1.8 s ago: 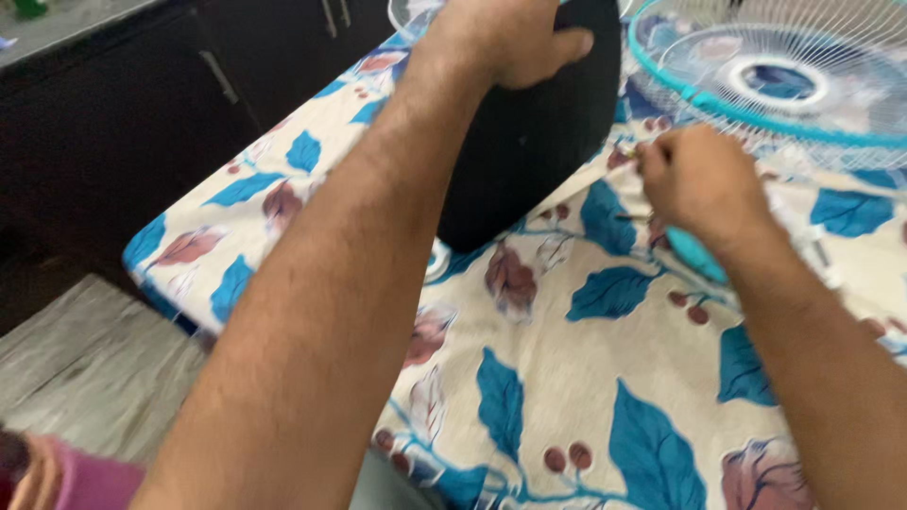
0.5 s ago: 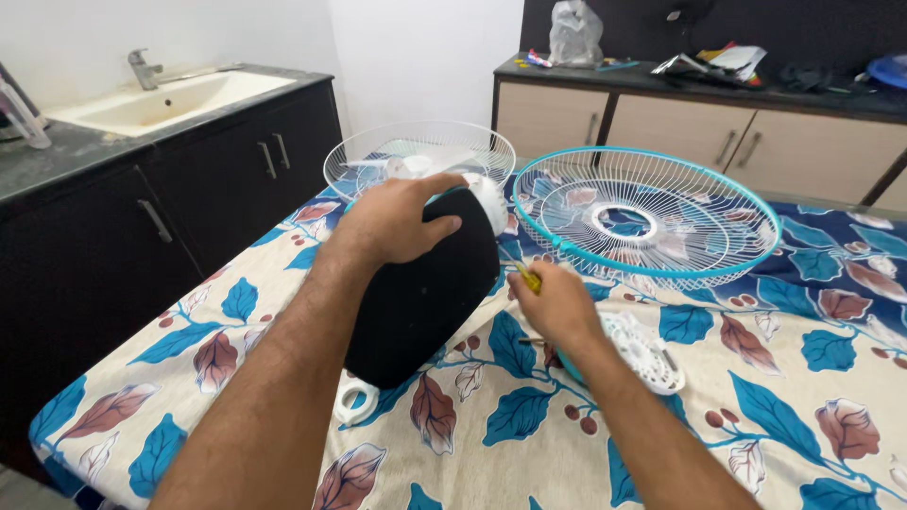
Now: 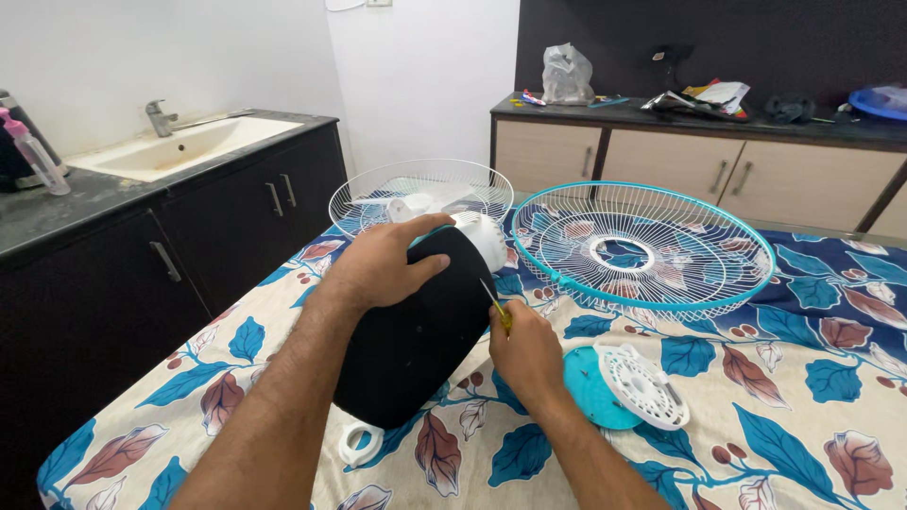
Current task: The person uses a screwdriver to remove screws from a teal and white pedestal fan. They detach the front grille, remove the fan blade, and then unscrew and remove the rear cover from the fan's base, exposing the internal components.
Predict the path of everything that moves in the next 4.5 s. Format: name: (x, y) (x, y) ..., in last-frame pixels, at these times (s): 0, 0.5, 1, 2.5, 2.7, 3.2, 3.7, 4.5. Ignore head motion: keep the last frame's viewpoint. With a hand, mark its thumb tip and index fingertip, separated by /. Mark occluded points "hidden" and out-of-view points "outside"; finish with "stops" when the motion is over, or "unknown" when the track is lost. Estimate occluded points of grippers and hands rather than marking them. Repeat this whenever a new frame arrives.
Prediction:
yellow-handled screwdriver: (500, 312) (500, 316) (499, 320) (581, 288) (577, 212) (486, 228) (463, 213) (466, 195)
teal and white fan body with base: (453, 234) (445, 237) (447, 243) (426, 308) (417, 317) (409, 317) (413, 319) (402, 328)
black plastic base cover: (415, 326) (411, 328) (413, 333) (449, 340) (450, 340) (439, 343) (441, 344) (434, 351)
left hand: (442, 268)/(447, 221) (439, 268)/(443, 223) (442, 270)/(447, 224) (472, 283)/(475, 248) (454, 274)/(471, 264) (440, 283)/(452, 265) (444, 287)/(446, 262) (437, 289)/(439, 261)
right hand: (493, 308)/(503, 321) (487, 312)/(496, 311) (490, 317)/(497, 312) (585, 277)/(593, 285) (614, 216)/(603, 217) (498, 195)/(480, 216) (453, 188)/(449, 215) (455, 180)/(443, 197)

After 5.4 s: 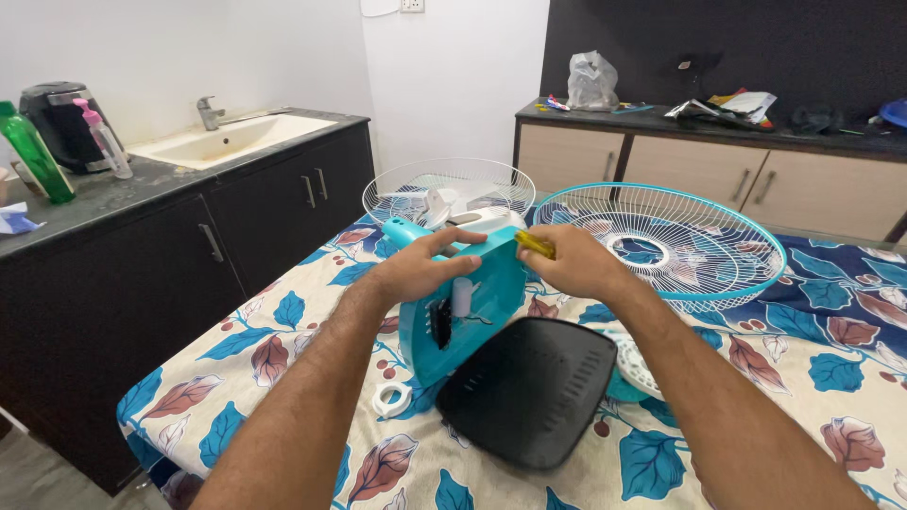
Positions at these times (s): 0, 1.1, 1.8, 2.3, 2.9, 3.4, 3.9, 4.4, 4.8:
yellow-handled screwdriver: (530, 244) (616, 258) (879, 307) (837, 231) (524, 309) (478, 304) (448, 306) (439, 306) (432, 311)
teal and white fan body with base: (461, 297) (464, 298) (467, 302) (469, 300) (476, 296) (447, 291) (445, 281) (433, 271) (434, 273)
black plastic base cover: (529, 390) (567, 351) (813, 344) (780, 381) stops
left hand: (479, 261)/(482, 238) (479, 262)/(482, 237) (479, 264)/(482, 239) (477, 264)/(479, 239) (457, 316)/(437, 250) (427, 324)/(415, 301) (414, 310)/(406, 297) (401, 308)/(397, 298) (406, 310)/(402, 300)
right hand: (524, 255)/(526, 257) (607, 273)/(601, 267) (861, 312)/(867, 314) (811, 227)/(820, 247) (535, 298)/(515, 300) (470, 308)/(452, 293) (445, 314)/(437, 294) (437, 311)/(446, 325) (431, 315)/(436, 320)

